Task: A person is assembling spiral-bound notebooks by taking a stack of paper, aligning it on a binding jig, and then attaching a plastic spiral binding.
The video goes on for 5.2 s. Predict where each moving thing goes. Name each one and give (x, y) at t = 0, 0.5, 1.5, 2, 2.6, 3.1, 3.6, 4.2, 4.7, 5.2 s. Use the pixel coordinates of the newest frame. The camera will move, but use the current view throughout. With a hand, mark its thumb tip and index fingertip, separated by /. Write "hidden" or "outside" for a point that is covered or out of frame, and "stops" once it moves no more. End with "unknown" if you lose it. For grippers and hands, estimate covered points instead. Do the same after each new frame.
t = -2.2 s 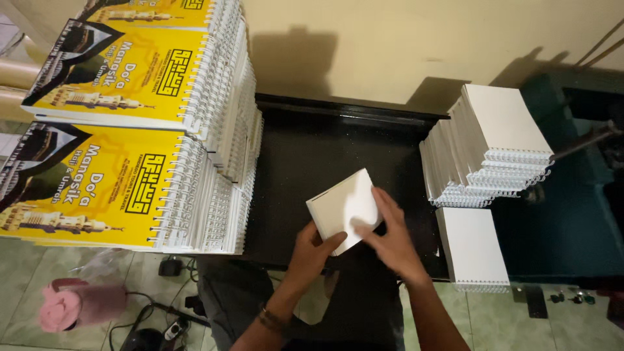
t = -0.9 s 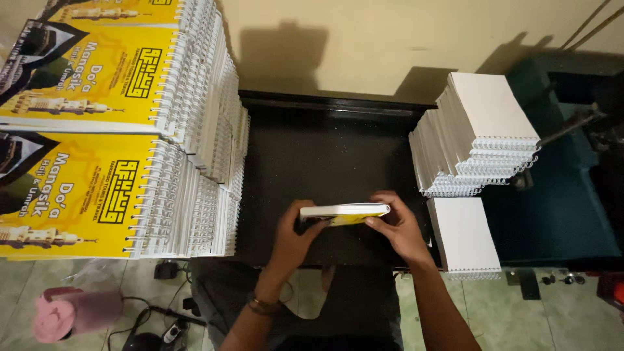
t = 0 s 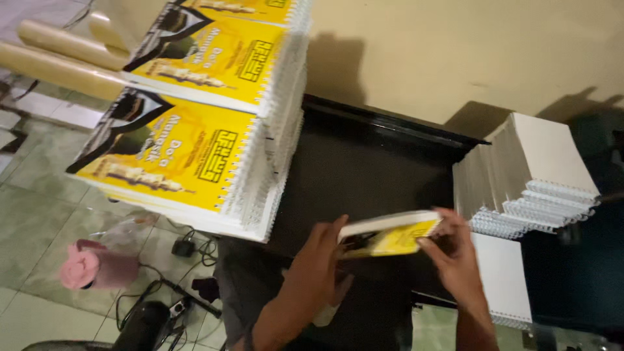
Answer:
spiral notebook with yellow cover: (390, 235) (253, 170) (187, 135) (185, 135) (166, 153) stops
spiral notebook with yellow cover: (502, 278) (502, 278) (502, 278) (502, 278) (502, 278) (502, 278) (556, 282) (396, 226) (395, 227) (394, 231)
left hand: (350, 276)/(344, 217) (130, 210)/(107, 143) (94, 171)/(72, 129) (87, 172)/(77, 136) (303, 281)/(306, 270) (349, 277)/(354, 262) (387, 264)/(394, 255) (401, 226)/(395, 193) (388, 222)/(385, 195) (387, 228)/(383, 204)
right hand: (420, 243)/(433, 215) (343, 197)/(329, 178) (244, 166)/(220, 152) (255, 167)/(226, 150) (483, 284)/(480, 270) (507, 329)/(509, 321) (588, 290)/(579, 277) (419, 222)/(422, 221) (415, 227)/(414, 208) (415, 229)/(416, 213)

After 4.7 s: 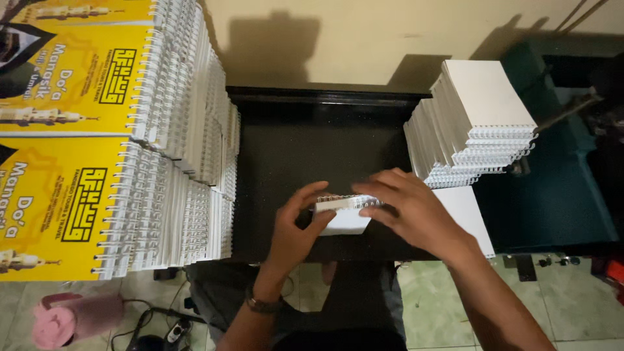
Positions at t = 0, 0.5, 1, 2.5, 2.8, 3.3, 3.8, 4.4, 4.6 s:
spiral notebook with yellow cover: (345, 213) (348, 215) (349, 194) (354, 137) stops
left hand: (333, 212)/(325, 183) (339, 215)/(330, 190) (326, 215)/(316, 193) (350, 164)/(331, 131) stops
right hand: (361, 210)/(355, 191) (362, 212)/(360, 196) (357, 157)/(359, 150) (360, 164)/(379, 141) stops

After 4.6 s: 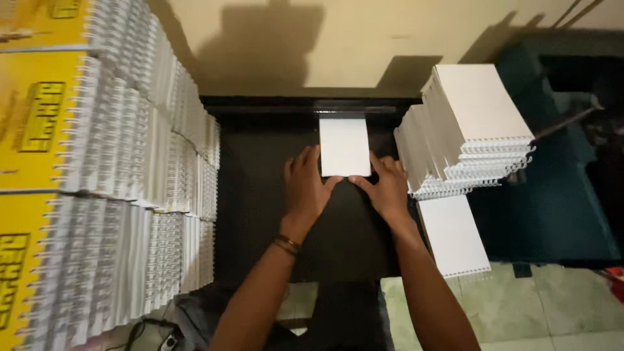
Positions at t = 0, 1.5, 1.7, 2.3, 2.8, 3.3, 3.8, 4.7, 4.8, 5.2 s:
spiral notebook with yellow cover: (344, 146) (347, 232) (342, 220) (325, 226) (313, 221) (328, 222) (328, 225) (327, 222) (330, 223) (288, 277)
left hand: (341, 177)/(317, 147) (325, 249)/(323, 234) (326, 252)/(299, 221) (318, 253)/(308, 233) (291, 252)/(287, 231) (292, 247)/(272, 210) (303, 243)/(294, 228) (296, 246)/(288, 222) (285, 260)/(278, 227) outside
right hand: (351, 179)/(369, 150) (362, 238)/(365, 212) (353, 237)/(353, 217) (325, 249)/(358, 201) (387, 200)/(371, 197) (349, 240)/(351, 216) (355, 230)/(358, 216) (352, 230)/(349, 218) (357, 231)/(356, 224) (363, 248)/(345, 259)

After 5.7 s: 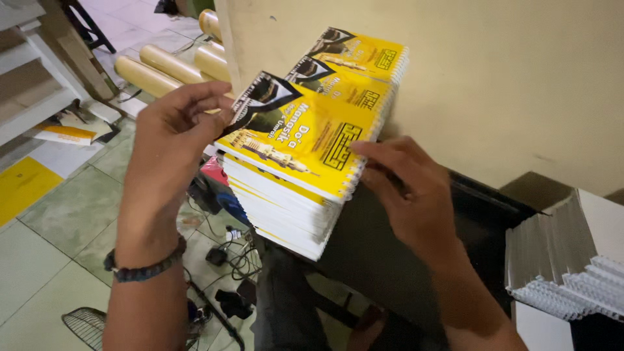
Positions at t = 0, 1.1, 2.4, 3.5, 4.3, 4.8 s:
spiral notebook with yellow cover: (295, 135) (286, 153) stops
spiral notebook with yellow cover: (548, 330) (548, 330) (502, 311) (468, 288) (452, 270) (460, 254)
left hand: (227, 115)/(233, 87) (203, 197)/(196, 184) (507, 321)/(512, 282) (467, 288)/(469, 266) (426, 274)/(416, 246) (438, 278)/(436, 240)
right hand: (362, 170)/(357, 147) (399, 236)/(395, 213) (532, 329)/(535, 316) (486, 295)/(489, 278) (481, 257)/(490, 249) (449, 289)/(479, 274)

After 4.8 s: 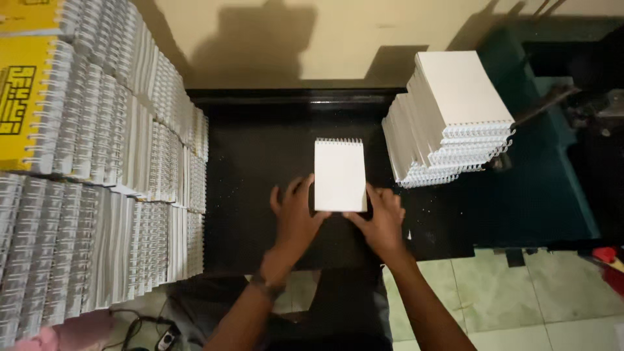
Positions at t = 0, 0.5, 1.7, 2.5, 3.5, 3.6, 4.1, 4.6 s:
spiral notebook with yellow cover: (340, 175) (342, 136) stops
tall stack of white spiral notebooks: (449, 118) (449, 118) (463, 150) (469, 168) stops
left hand: (327, 213)/(310, 176) (331, 167)/(316, 140) (437, 231)/(411, 179) (321, 166)/(307, 143) (334, 166)/(320, 138) stops
right hand: (343, 215)/(365, 183) (345, 163)/(368, 140) (453, 219)/(457, 202) (370, 204)/(376, 181) (343, 163)/(366, 134) (346, 165)/(369, 136) stops

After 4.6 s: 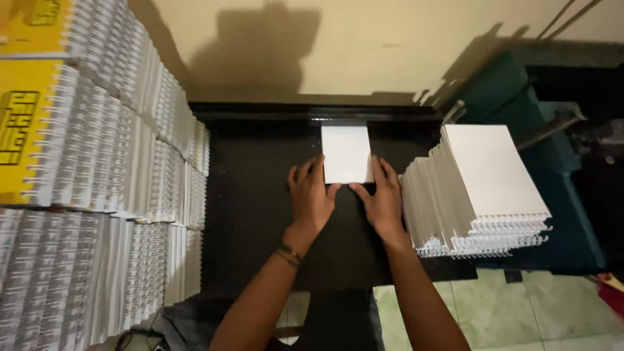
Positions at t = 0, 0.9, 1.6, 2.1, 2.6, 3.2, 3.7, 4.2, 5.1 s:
spiral notebook with yellow cover: (347, 153) (347, 155) (342, 201) (336, 237) (319, 247) (314, 253) (296, 249) (315, 242) (316, 244)
left hand: (337, 184)/(321, 153) (338, 184)/(322, 155) (329, 230)/(306, 200) (338, 286)/(311, 242) (316, 281)/(312, 257) (303, 280)/(295, 260) (275, 276)/(271, 249) (290, 256)/(281, 244) (295, 255)/(283, 240)
right hand: (352, 184)/(375, 157) (352, 184)/(375, 157) (361, 224)/(378, 197) (358, 265)/(372, 250) (317, 285)/(357, 216) (339, 257)/(359, 219) (338, 254)/(344, 218) (339, 250)/(339, 228) (352, 242)/(349, 233)

